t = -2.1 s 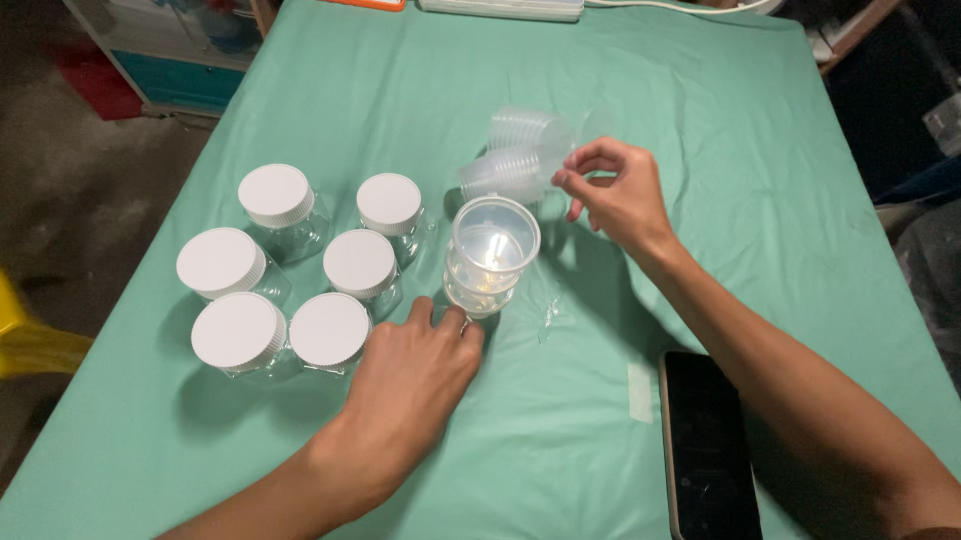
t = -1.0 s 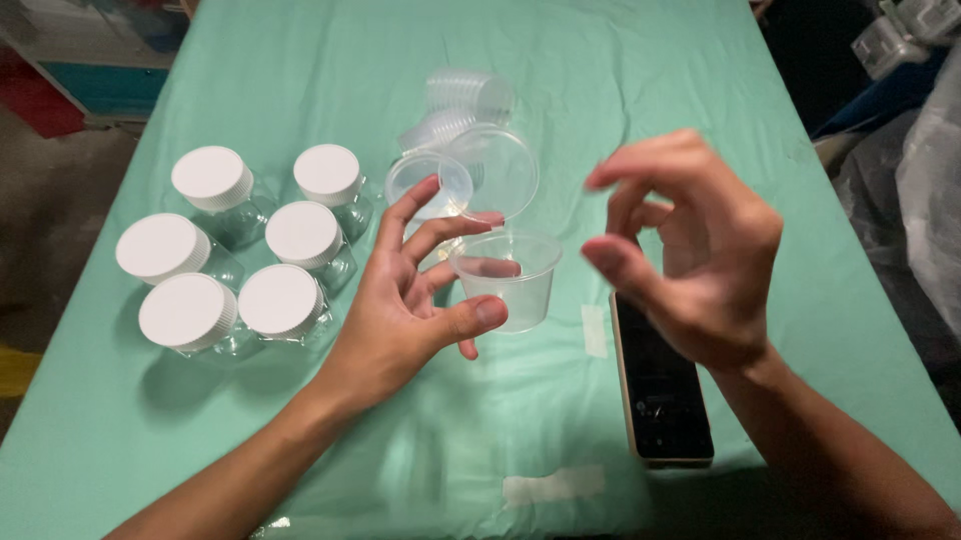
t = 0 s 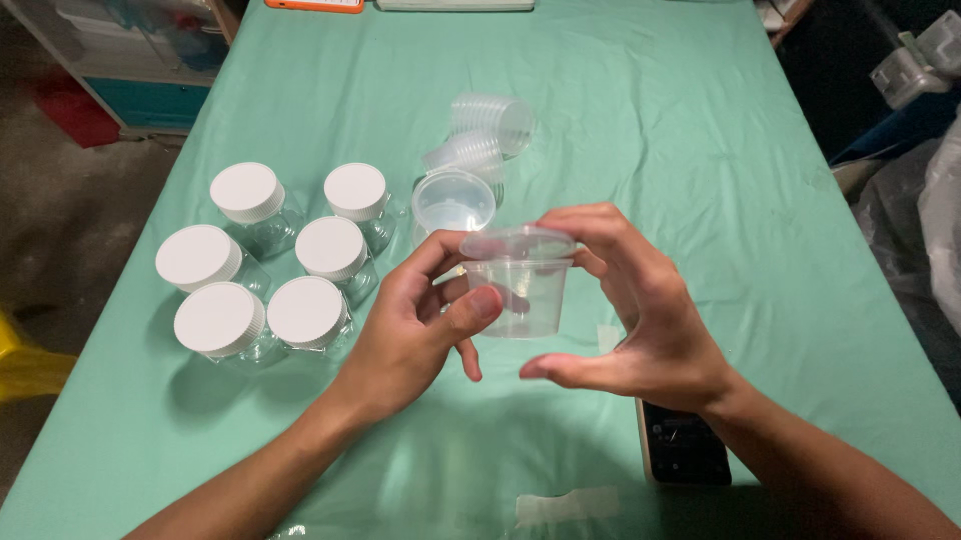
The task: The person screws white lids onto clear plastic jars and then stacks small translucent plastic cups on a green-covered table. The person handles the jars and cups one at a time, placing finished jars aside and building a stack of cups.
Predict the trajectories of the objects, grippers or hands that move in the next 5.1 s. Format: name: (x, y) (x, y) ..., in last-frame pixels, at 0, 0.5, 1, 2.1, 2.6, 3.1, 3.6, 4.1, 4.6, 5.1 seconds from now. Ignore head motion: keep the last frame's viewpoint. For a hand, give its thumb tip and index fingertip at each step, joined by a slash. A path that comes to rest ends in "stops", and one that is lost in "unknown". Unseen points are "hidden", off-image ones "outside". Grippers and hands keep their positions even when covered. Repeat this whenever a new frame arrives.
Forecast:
translucent plastic cup with hinged lid: (518, 285) (522, 310) (526, 354) (425, 297) (426, 313) (419, 302) (393, 298) stops
translucent plastic cup with hinged lid: hidden hidden hidden hidden (499, 154) (663, 307) (635, 247) (544, 329) (560, 350) (558, 368)
left hand: (494, 296)/(503, 248) (535, 366)/(505, 263) (539, 402)/(513, 299) (431, 334)/(449, 274) (435, 378)/(438, 303) (415, 340)/(421, 297) (512, 336)/(499, 302) (543, 392)/(455, 187) (517, 369)/(492, 217) (524, 379)/(508, 241)
right hand: (532, 368)/(538, 229) (548, 341)/(544, 251) (576, 398)/(565, 293) (514, 176)/(500, 161) (507, 175)/(524, 174) (698, 334)/(703, 338) (664, 285)/(664, 264) (555, 388)/(569, 357) (633, 375)/(580, 173) (670, 411)/(689, 385)

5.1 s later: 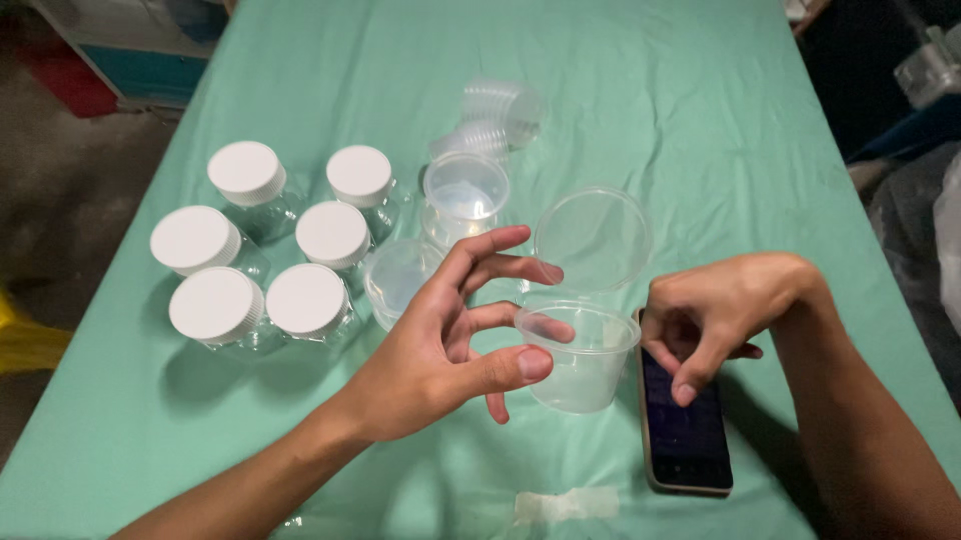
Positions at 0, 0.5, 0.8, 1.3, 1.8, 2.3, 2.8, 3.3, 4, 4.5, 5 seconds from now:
translucent plastic cup with hinged lid: (575, 354) (565, 344) (564, 329) (549, 298) (549, 312) (540, 301) (519, 309) (365, 235) (398, 269) (401, 270) (401, 259)
translucent plastic cup with hinged lid: hidden hidden hidden hidden hidden hidden hidden hidden hidden (503, 161) (556, 157)
left hand: (542, 364)/(527, 224) (523, 346)/(516, 234) (521, 327)/(511, 237) (541, 349)/(519, 240) (541, 345)/(529, 262) (557, 337)/(543, 294) (502, 326)/(502, 311) (403, 305)/(388, 251) (394, 350)/(373, 258) (378, 319)/(382, 277) (395, 305)/(384, 265)
right hand: (679, 400)/(699, 374) (642, 388)/(580, 246) (593, 393)/(546, 209) (584, 346)/(555, 243) (572, 326)/(578, 252) (553, 312)/(555, 269) (563, 297)/(539, 257) unknown

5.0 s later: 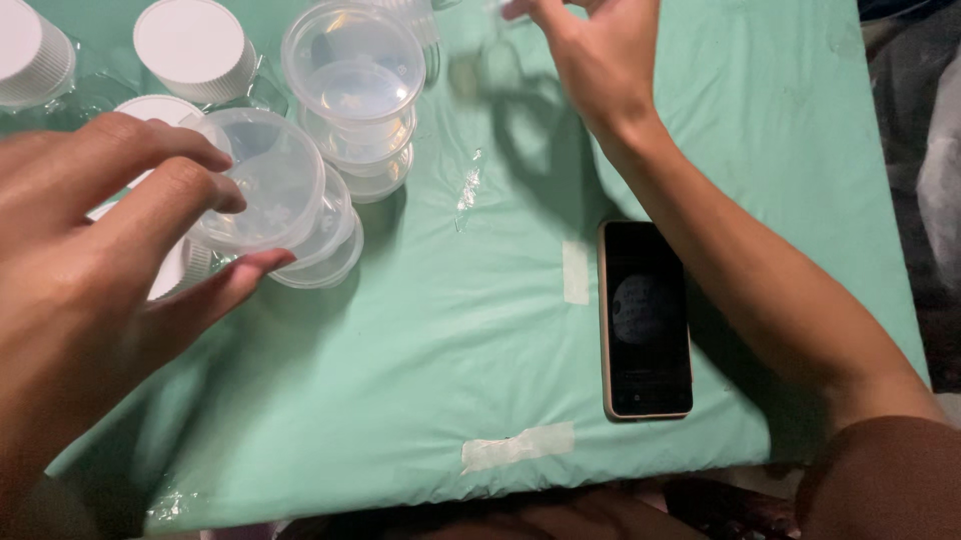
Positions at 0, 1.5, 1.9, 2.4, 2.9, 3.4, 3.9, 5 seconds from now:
translucent plastic cup with hinged lid: (503, 8) (515, 307) (512, 299) (516, 266) (517, 364) (456, 480) (277, 384) (260, 334)
left hand: (264, 252)/(222, 199) (445, 302)/(508, 179) (450, 279)/(508, 180) (503, 309)/(499, 191) (493, 425)/(504, 328) (446, 531)/(434, 463) (281, 447)/(291, 404) (294, 416)/(258, 399)
right hand: outside (594, 329)/(588, 72) (535, 378)/(551, 130) (541, 330)/(557, 186) (542, 389)/(566, 296) (544, 491)/(530, 420) (709, 279)/(738, 298) (445, 19)/(459, 19)

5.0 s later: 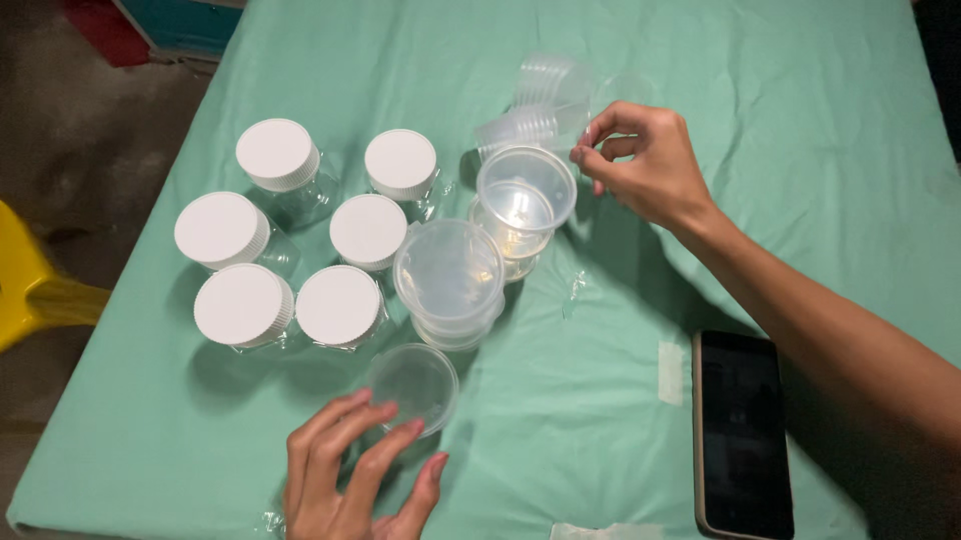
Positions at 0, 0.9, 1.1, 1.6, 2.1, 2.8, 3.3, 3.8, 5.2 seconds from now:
translucent plastic cup with hinged lid: (571, 131) (646, 380) (629, 369) (632, 357) (636, 343) (606, 388) (584, 425) (411, 417) (414, 368)
left hand: (429, 451)/(412, 428) (657, 448)/(588, 277) (636, 414)/(558, 253) (645, 427)/(573, 249) (675, 426)/(598, 284) (630, 431)/(583, 337) (619, 489)/(573, 380) (466, 450)/(432, 396) (430, 431)/(407, 423)
right hand: (578, 151)/(588, 150) (667, 418)/(643, 403) (698, 369)/(700, 357) (720, 366)/(675, 213) (655, 389)/(671, 301) (632, 413)/(635, 325) (611, 465)/(607, 356) (739, 427)/(798, 424) (608, 138)/(608, 123)

